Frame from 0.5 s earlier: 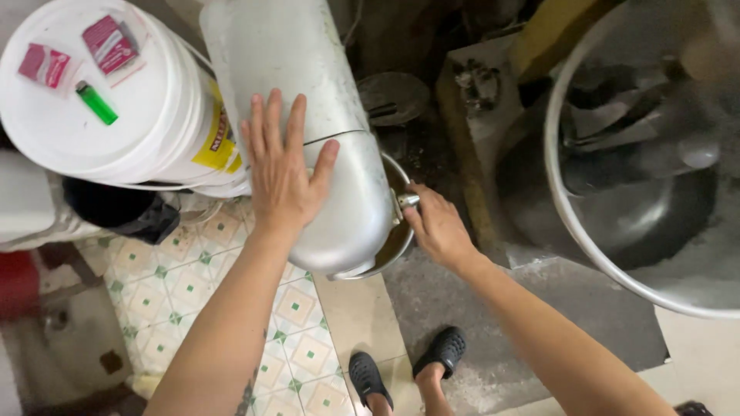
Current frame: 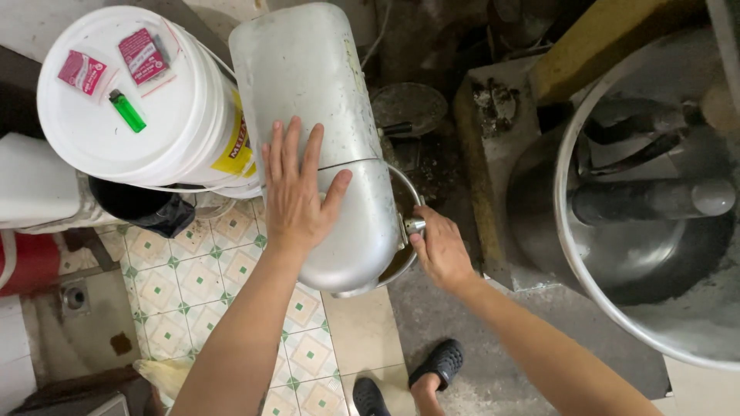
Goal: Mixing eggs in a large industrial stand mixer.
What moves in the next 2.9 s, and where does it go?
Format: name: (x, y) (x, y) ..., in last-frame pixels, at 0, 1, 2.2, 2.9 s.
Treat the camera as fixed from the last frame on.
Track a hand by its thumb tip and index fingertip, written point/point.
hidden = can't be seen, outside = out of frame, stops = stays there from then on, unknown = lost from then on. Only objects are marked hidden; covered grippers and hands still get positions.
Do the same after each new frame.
metal mixer speed lever: (416, 228) (418, 237) (410, 209) hidden
left hand: (351, 173)/(318, 127) (341, 173)/(312, 132) (339, 152)/(318, 113) outside
right hand: (411, 234)/(414, 211) (399, 219)/(421, 243) (534, 252)/(520, 260) outside

